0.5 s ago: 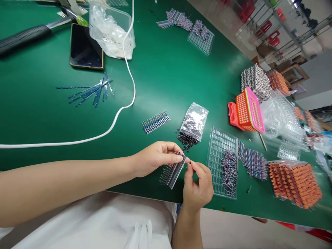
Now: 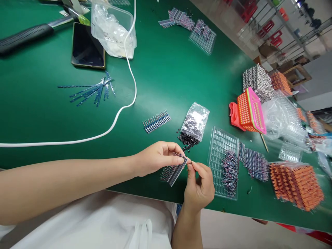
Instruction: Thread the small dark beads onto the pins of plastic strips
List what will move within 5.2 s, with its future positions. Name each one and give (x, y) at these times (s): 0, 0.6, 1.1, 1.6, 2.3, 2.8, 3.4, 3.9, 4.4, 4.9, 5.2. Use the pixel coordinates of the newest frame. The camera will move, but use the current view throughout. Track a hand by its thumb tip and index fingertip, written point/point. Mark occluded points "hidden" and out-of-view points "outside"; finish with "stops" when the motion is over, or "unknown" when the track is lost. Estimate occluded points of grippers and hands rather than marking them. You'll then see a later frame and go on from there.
blue strip of pins with wires: (174, 171) (173, 171) (176, 171) (177, 168) (177, 171) (177, 172) (177, 172) (176, 172) (170, 179) (169, 180) (168, 182)
left hand: (188, 162)/(184, 160) (187, 161)/(183, 160) (186, 164)/(185, 164) (185, 164)/(186, 165) (185, 167)/(186, 167) (185, 167)/(186, 170) (184, 167)/(186, 170) (184, 168)/(186, 170) (185, 167)/(184, 171) (184, 167)/(181, 171) (185, 169)/(182, 174)
right hand: (190, 166)/(192, 164) (190, 167)/(191, 165) (191, 166)/(191, 163) (189, 167)/(190, 164) (193, 169)/(192, 168) (190, 170)/(189, 169) (189, 170)/(189, 169) (188, 170)/(188, 169) (188, 169)/(187, 169) stops

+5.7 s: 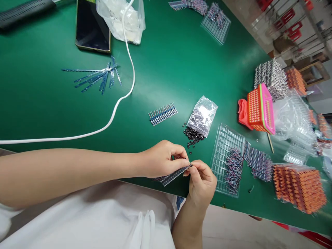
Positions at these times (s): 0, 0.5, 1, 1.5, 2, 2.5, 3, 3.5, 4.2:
left hand: (190, 164)/(186, 170) (190, 164)/(187, 170) (189, 164)/(186, 170) (188, 165)/(185, 171) (188, 165)/(184, 171) (186, 169)/(182, 177) (186, 169)/(182, 178) (184, 169)/(181, 178) (187, 167)/(188, 166)
right hand: (190, 166)/(189, 166) (191, 166)/(190, 166) (191, 167)/(190, 167) (191, 167)/(190, 166) (190, 168)/(191, 167) (188, 171)/(189, 170) (186, 171)/(188, 171) (186, 171)/(187, 170) (191, 166)/(191, 165)

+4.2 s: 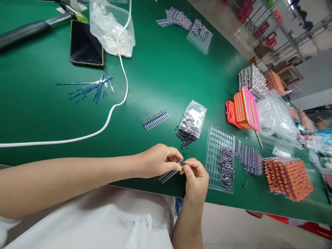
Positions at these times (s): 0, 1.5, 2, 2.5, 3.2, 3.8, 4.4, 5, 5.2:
blue strip of pins with wires: (170, 173) (168, 164) (168, 164) (168, 163) (172, 165) (176, 166) (176, 163) (177, 162) (177, 165)
left hand: (181, 166)/(182, 165) (182, 155)/(177, 158) (182, 154)/(177, 157) (182, 154)/(177, 158) (183, 157)/(182, 159) (184, 165)/(183, 166) (184, 163)/(184, 165) (184, 160)/(184, 161) (185, 159)/(183, 161)
right hand: (185, 166)/(185, 165) (231, 163)/(230, 160) (193, 155)/(190, 152) (190, 154)/(187, 147) (192, 157)/(191, 158) (190, 162)/(190, 160) (189, 162)/(189, 158) (187, 162)/(187, 159) (188, 163)/(188, 162)

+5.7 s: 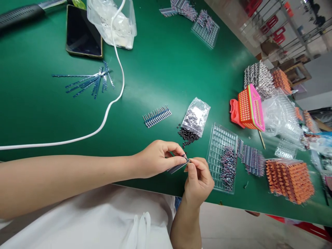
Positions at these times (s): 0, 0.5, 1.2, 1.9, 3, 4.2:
blue strip of pins with wires: (177, 166) (177, 166) (176, 167) (171, 173) (168, 174) (173, 166)
left hand: (186, 161)/(184, 163) (186, 160)/(184, 163) (186, 161)/(185, 164) (184, 165)/(181, 171) (182, 167)/(177, 172) (185, 162)/(180, 166)
right hand: (190, 163)/(189, 162) (189, 164)/(189, 162) (189, 164)/(188, 163) (185, 168)/(186, 167) (183, 168)/(184, 168) (208, 170)/(205, 168)

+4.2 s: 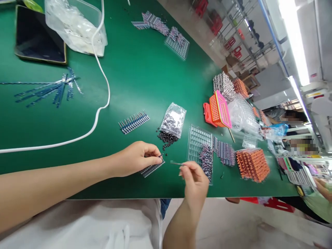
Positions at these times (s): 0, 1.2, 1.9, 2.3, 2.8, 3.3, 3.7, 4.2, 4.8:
blue strip of pins with wires: (153, 167) (149, 159) (149, 159) (149, 158) (149, 159) (147, 159) (152, 155) (156, 163) (156, 164)
left hand: (164, 161)/(159, 166) (161, 147)/(157, 151) (161, 147)/(157, 151) (161, 147)/(157, 151) (160, 147)/(157, 151) (159, 145)/(157, 147) (162, 147)/(159, 150) (161, 163)/(165, 165) (161, 164)/(165, 167)
right hand: (185, 165)/(184, 165) (168, 156)/(165, 150) (167, 156)/(164, 151) (165, 155)/(164, 152) (163, 153)/(163, 155) (163, 153)/(162, 156) (169, 153)/(166, 156) (170, 158)/(168, 159) (170, 157)/(168, 161)

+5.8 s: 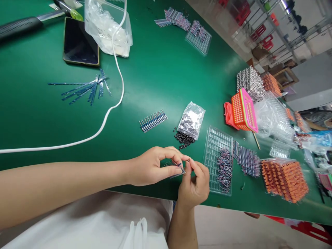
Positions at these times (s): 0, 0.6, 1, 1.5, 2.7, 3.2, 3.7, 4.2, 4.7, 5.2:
blue strip of pins with wires: (175, 170) (175, 170) (176, 170) (176, 167) (174, 170) (173, 170) (173, 170) (169, 174) (166, 177) (166, 177)
left hand: (181, 171)/(179, 173) (181, 169)/(179, 171) (182, 168)/(180, 170) (182, 165)/(182, 165) (181, 165)/(180, 166) (182, 164)/(180, 167) (182, 165)/(180, 167) (181, 167)/(177, 170) (179, 169)/(175, 174) (178, 169)/(174, 176)
right hand: (187, 165)/(189, 161) (186, 163)/(188, 160) (186, 164)/(188, 161) (186, 167)/(186, 166) (186, 166)/(185, 166) (186, 166)/(185, 166) (185, 166)/(184, 167) (184, 169)/(181, 169) (180, 171)/(181, 170) (179, 171)/(181, 170)

